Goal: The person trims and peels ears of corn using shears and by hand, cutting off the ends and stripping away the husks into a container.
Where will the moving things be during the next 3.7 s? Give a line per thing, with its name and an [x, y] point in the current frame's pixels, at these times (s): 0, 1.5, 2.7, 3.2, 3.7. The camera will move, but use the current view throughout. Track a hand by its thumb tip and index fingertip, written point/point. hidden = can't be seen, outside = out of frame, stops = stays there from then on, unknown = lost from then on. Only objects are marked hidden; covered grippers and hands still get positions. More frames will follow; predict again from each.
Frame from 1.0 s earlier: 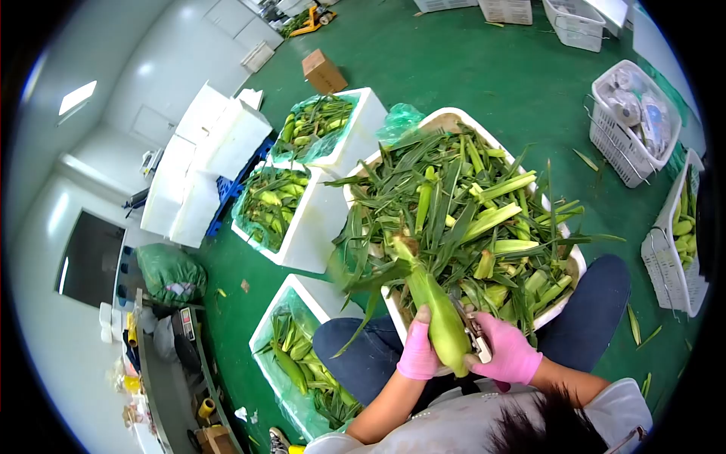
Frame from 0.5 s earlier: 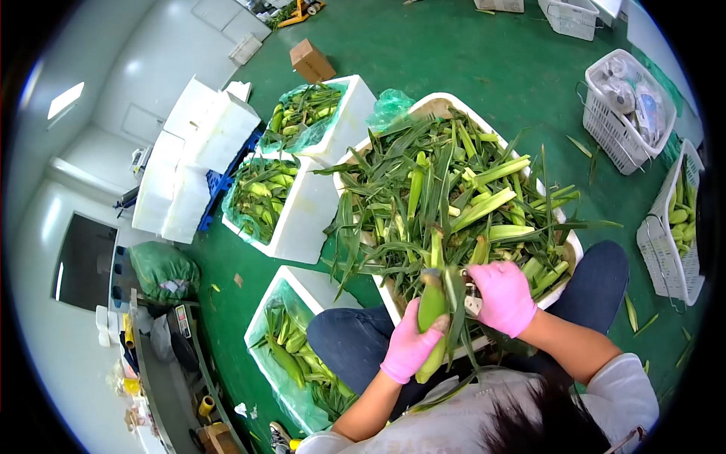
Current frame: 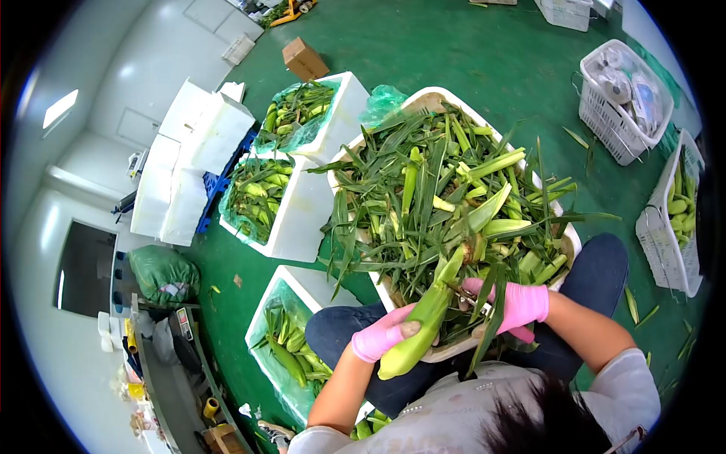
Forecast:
metal shears with red handles: [473, 304] [461, 335] [425, 330] [482, 293] [499, 312]
green ear of corn: hidden hidden [329, 331] [427, 309] [418, 300]
left hand: [417, 325]/[439, 313] [325, 417]/[322, 416] [322, 357]/[343, 316] [427, 339]/[413, 292] [418, 299]/[423, 273]
right hand: [477, 338]/[455, 290] [452, 340]/[445, 335] [427, 371]/[416, 317] [478, 323]/[470, 276] [495, 346]/[484, 327]

